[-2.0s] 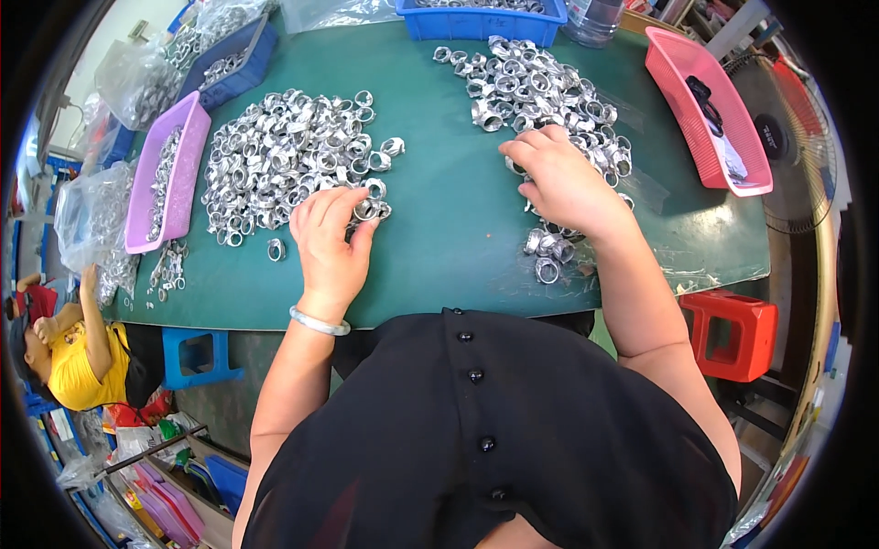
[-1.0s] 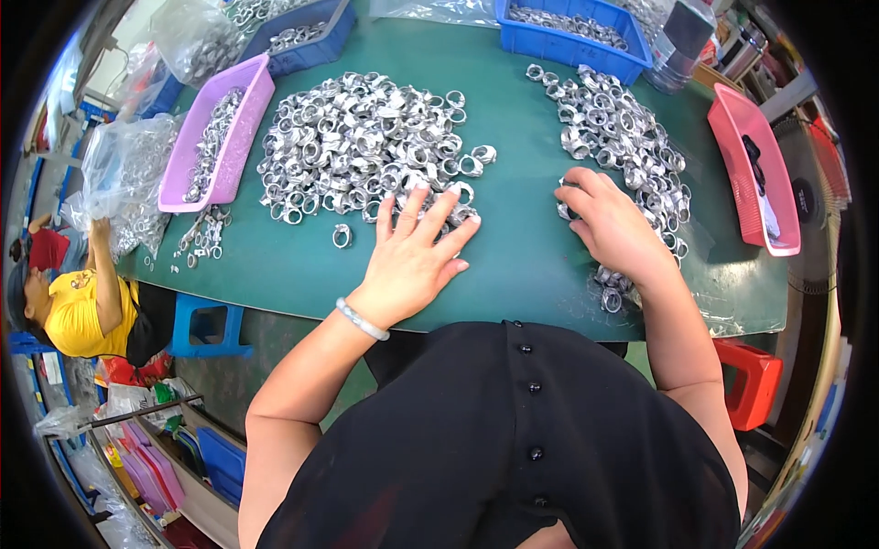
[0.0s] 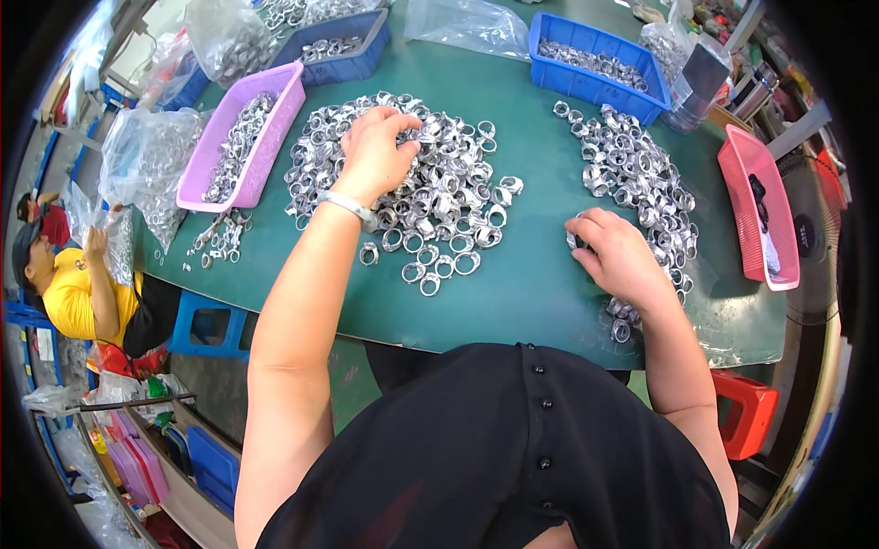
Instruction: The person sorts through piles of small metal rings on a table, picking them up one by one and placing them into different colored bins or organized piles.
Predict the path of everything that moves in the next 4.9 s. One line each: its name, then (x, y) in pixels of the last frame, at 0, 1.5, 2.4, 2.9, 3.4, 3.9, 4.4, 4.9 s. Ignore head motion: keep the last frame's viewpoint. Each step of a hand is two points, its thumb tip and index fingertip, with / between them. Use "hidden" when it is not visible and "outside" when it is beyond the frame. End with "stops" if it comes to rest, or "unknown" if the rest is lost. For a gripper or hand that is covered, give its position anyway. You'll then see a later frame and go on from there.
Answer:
silver metal ring: (411, 136) (470, 224) hidden hidden hidden hidden hidden hidden
silver metal ring: hidden hidden hidden hidden hidden (341, 154) (357, 190) (381, 202)
silver metal ring: hidden hidden hidden hidden (415, 160) (417, 133) (419, 152) (421, 173)
left hand: (415, 145)/(413, 125) (476, 245)/(464, 239) (432, 248)/(430, 222) (381, 214)/(374, 201) (366, 164)/(367, 143) (348, 158)/(347, 161) (334, 180)/(364, 186) (374, 215)/(389, 204)
right hand: (582, 251)/(575, 230) (580, 253)/(574, 229) (512, 202)/(501, 178) (428, 170)/(409, 154) (426, 171)/(403, 149) (415, 144)/(405, 126) (408, 191)/(410, 178) (426, 182)/(422, 174)

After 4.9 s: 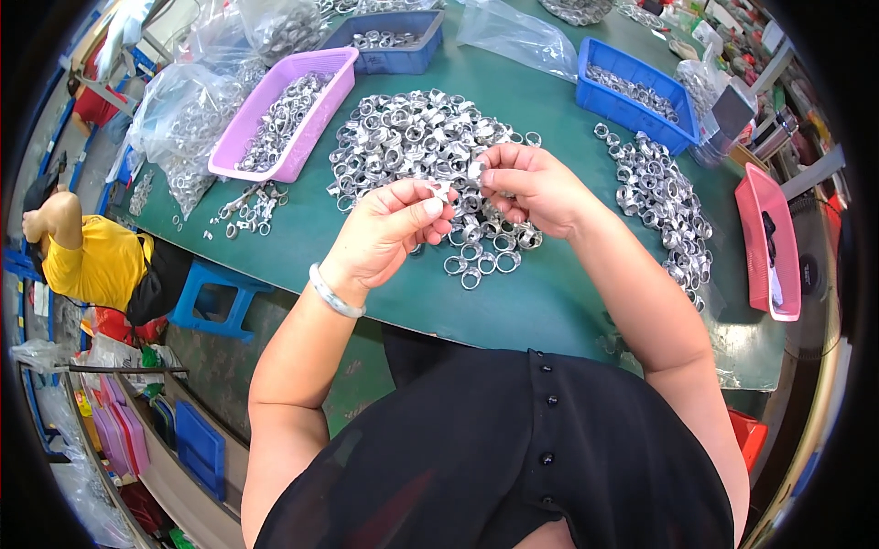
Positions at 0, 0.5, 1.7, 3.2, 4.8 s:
silver metal ring: (439, 191) (471, 208) (478, 216) (497, 211) hidden
silver metal ring: (477, 170) (506, 208) (501, 236) (491, 232) hidden
left hand: (432, 202)/(446, 194) (454, 204)/(472, 208) (491, 234)/(491, 223) (495, 227)/(501, 226) (446, 151)/(438, 135)
right hand: (481, 179)/(476, 171) (502, 206)/(491, 199) (512, 229)/(503, 216) (492, 257)/(506, 248) (528, 206)/(520, 195)

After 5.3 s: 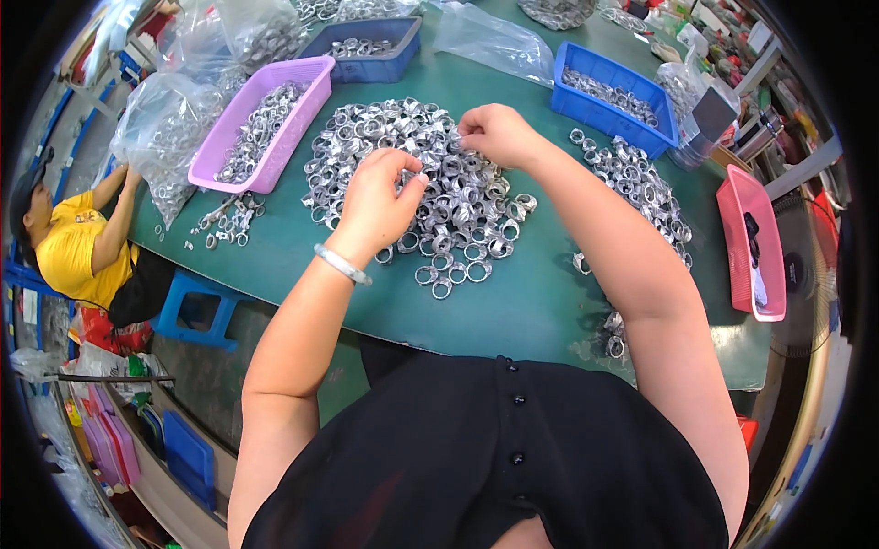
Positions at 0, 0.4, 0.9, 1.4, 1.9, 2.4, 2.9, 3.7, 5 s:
silver metal ring: hidden (479, 192) (522, 240) (525, 247) (509, 231) hidden hidden hidden hidden
silver metal ring: hidden (520, 225) (566, 257) (566, 260) (561, 256) (557, 252) (559, 265) (547, 265) (536, 252)
left hand: (421, 179)/(415, 166) (487, 210)/(478, 181) (513, 255)/(521, 236) (515, 259)/(522, 242) (501, 238)/(505, 219) (500, 242)/(508, 212) (542, 275)/(544, 260) (542, 279)/(549, 262) (522, 252)/(540, 257)
right hand: (461, 146)/(459, 137) (488, 224)/(480, 208) (539, 247)/(530, 229) (538, 248)/(532, 240) (550, 242)/(540, 225) (559, 256)/(547, 206) (563, 267)/(560, 213) (555, 271)/(564, 245) (561, 266)/(561, 247)

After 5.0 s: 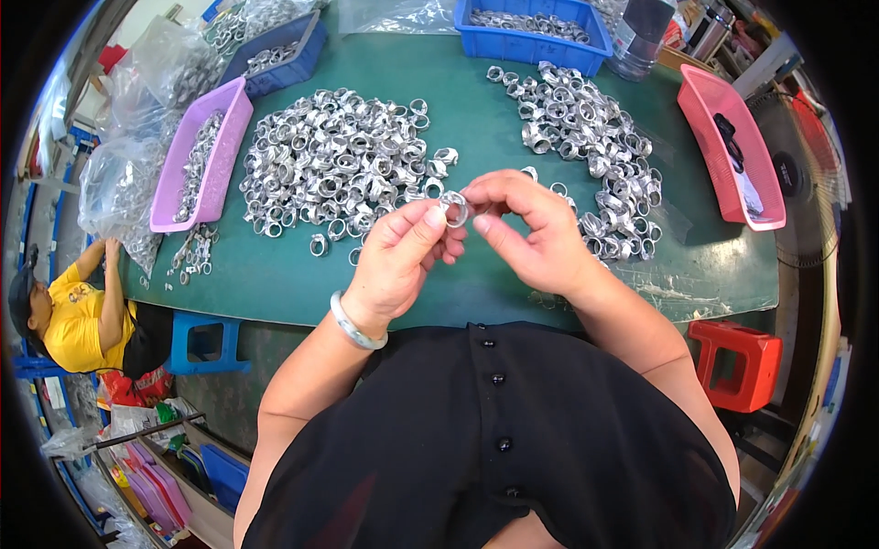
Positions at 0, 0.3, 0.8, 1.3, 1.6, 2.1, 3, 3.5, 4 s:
silver metal ring: hidden (521, 203) (523, 203) (502, 225) (507, 224) (499, 219) (495, 229) (493, 240) (499, 252)
left hand: (433, 213)/(460, 213) (374, 177)/(361, 160) (416, 206)/(410, 181) (496, 247)/(493, 210) (506, 245)/(500, 218) (482, 213)/(493, 194) (487, 221)/(504, 207) (481, 216)/(500, 204) (493, 235)/(506, 210)
right hand: (486, 217)/(478, 197) (549, 177)/(541, 155) (531, 222)/(530, 191) (513, 244)/(509, 211) (516, 243)/(506, 212) (513, 235)/(512, 217) (511, 235)/(512, 224) (517, 227)/(514, 227) (518, 244)/(515, 241)

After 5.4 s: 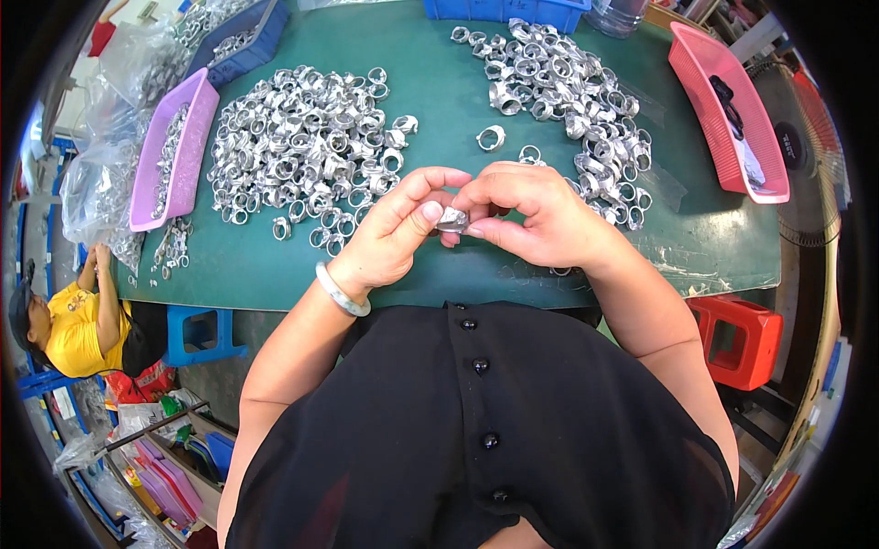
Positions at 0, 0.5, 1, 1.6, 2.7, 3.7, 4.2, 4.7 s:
silver metal ring: (452, 220) (437, 191) (436, 186) (437, 183) (411, 181) hidden hidden hidden
left hand: (438, 197)/(465, 175) (416, 171)/(453, 164) (411, 172)/(448, 161) (406, 171)/(444, 170) (371, 157)/(414, 155) (309, 129)/(307, 102) (92, 163)/(65, 117) (408, 486)/(469, 444)
right hand: (478, 225)/(466, 207) (485, 185)/(471, 168) (484, 185)/(471, 167) (477, 193)/(469, 174) (478, 406)/(429, 439) outside unknown

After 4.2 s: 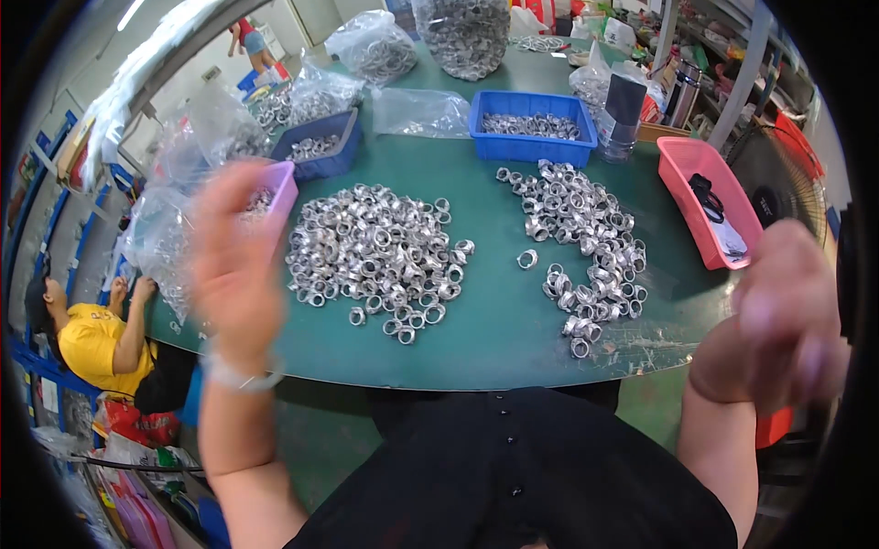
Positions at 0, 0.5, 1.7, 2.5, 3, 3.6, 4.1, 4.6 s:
silver metal ring: (527, 258) (527, 258) (527, 258) (527, 258) (527, 258) (520, 259) (507, 299) (502, 297)
left hand: (268, 217)/(252, 166) (491, 480)/(538, 431) (530, 422)/(559, 390) outside unknown
right hand: (714, 407)/(713, 386) (802, 299)/(798, 294) (652, 375)/(648, 381) (718, 402)/(699, 413) (674, 483)/(641, 485) (532, 266)/(516, 252) (512, 312)/(502, 287) (507, 316)/(500, 285)

